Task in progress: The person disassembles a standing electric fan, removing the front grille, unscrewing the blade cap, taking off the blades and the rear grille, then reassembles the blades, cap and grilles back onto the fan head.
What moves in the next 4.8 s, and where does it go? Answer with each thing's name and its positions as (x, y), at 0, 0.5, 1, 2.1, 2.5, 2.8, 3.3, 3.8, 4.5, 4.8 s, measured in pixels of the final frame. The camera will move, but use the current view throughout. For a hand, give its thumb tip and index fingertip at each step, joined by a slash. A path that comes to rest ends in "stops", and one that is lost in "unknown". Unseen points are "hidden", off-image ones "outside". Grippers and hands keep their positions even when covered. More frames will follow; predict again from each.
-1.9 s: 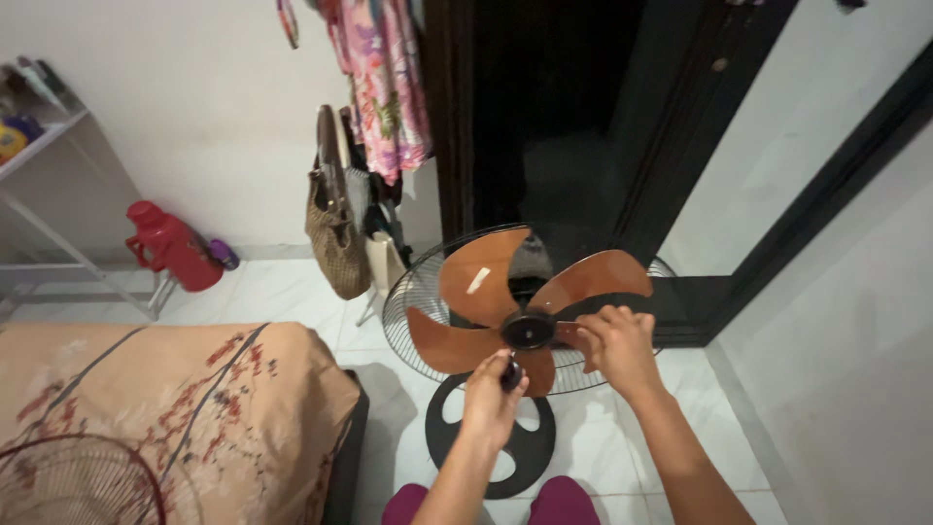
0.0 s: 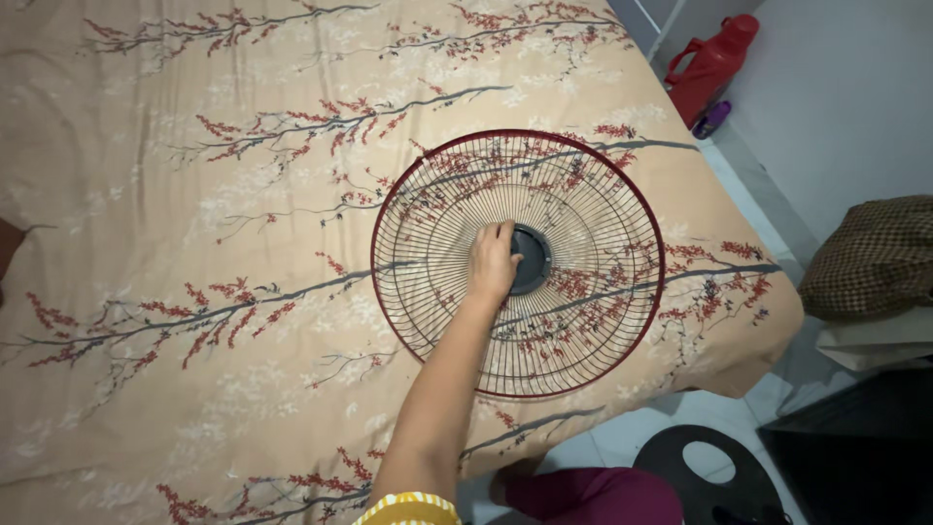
small black blade cap: (516, 251) (516, 254) (498, 253) hidden hidden hidden hidden hidden hidden hidden
left hand: (518, 259)/(511, 221) (511, 253)/(501, 216) (609, 260)/(614, 231) outside outside outside outside outside outside outside

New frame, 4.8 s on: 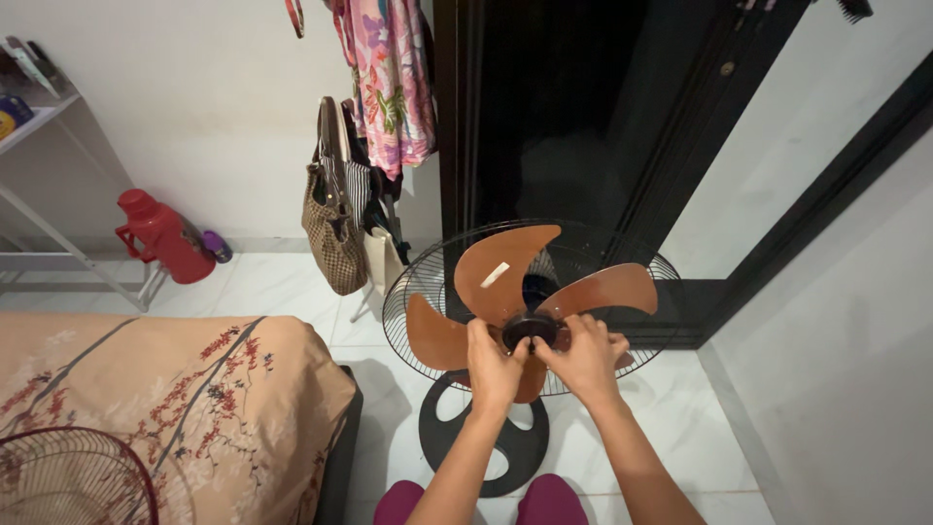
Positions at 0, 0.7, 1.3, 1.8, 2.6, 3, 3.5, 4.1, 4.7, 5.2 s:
orange five-blade fan propeller: (531, 332) (532, 336) (530, 337) (532, 337) (531, 343) (531, 351) (548, 368) (458, 376) (28, 524) outside
left hand: (526, 339)/(494, 331) (529, 341)/(493, 330) (459, 305)/(469, 285) (499, 277)/(516, 280) (503, 280)/(519, 276) (484, 258)/(514, 265) (381, 320)/(391, 296) (315, 400)/(322, 384) outside outside
right hand: (537, 345)/(558, 326) (538, 347)/(561, 331) (535, 346)/(560, 332) (537, 348)/(562, 333) (537, 354)/(560, 332) (538, 360)/(560, 337) (554, 377)/(578, 355) (494, 376)/(510, 342) (304, 382)/(295, 374) (235, 433)/(226, 431)

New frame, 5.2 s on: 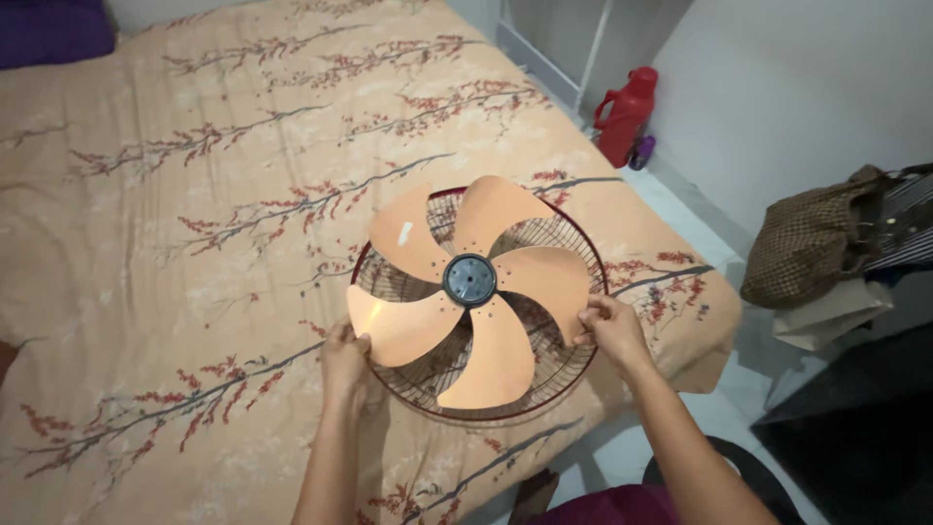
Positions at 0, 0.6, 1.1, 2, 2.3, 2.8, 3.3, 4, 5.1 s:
orange five-blade fan propeller: (469, 280) (473, 292) (473, 292) (495, 277) stops
left hand: (368, 332)/(360, 310) (388, 330)/(390, 323) (417, 339)/(393, 335) (426, 351)/(409, 318) (526, 379)/(529, 346) outside/(841, 509) outside outside outside
right hand: (582, 310)/(576, 301) (574, 327)/(577, 307) (561, 320)/(563, 324) (635, 423)/(635, 392) outside outside outside outside outside

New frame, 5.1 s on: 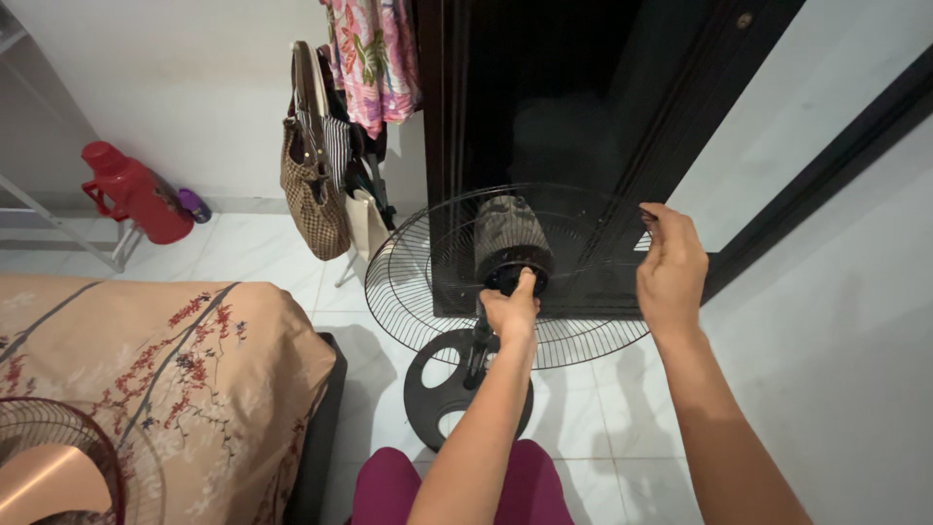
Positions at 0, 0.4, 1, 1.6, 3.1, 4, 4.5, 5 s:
left hand: (529, 266)/(508, 283) (500, 266)/(498, 288) (486, 279)/(520, 284) (508, 271)/(497, 293) (509, 269)/(491, 290) (481, 272)/(520, 287) (529, 301)/(500, 265) (526, 279)/(491, 281)

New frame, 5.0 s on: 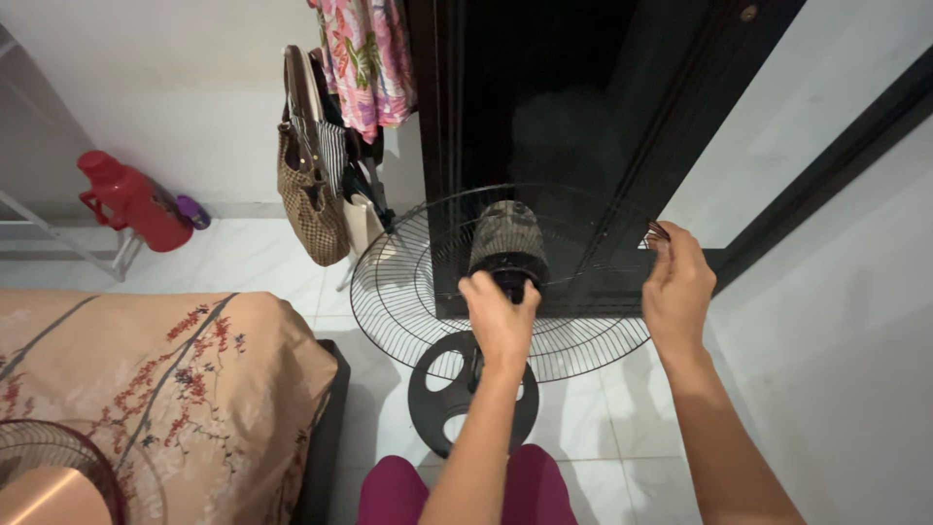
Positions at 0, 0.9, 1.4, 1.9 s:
left hand: (527, 282)/(492, 285) (493, 271)/(514, 287) (494, 277)/(511, 285) (496, 277)/(514, 293)

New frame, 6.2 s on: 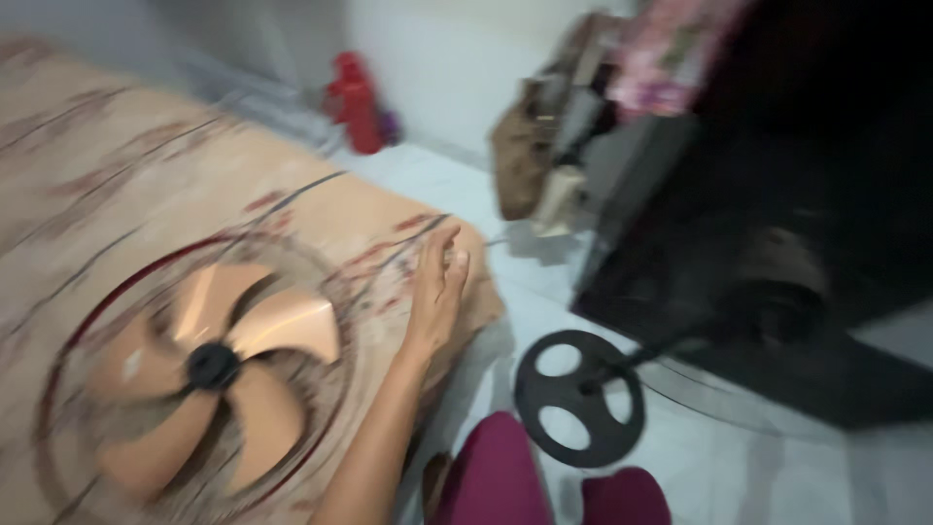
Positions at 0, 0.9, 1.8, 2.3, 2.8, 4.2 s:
black wire rear grille: (765, 321) (700, 313) (689, 311) (691, 311) (705, 317) (379, 359)
left hand: (461, 257)/(455, 229) (549, 260)/(552, 258) (543, 270)/(554, 267) (542, 272)/(553, 271) (544, 274)/(556, 274) (188, 505)/(183, 462)
right hand: (932, 326)/(921, 315) (917, 365)/outside (803, 413)/(808, 393) (808, 415)/(811, 392) (826, 432)/(833, 409) (540, 349)/(533, 323)

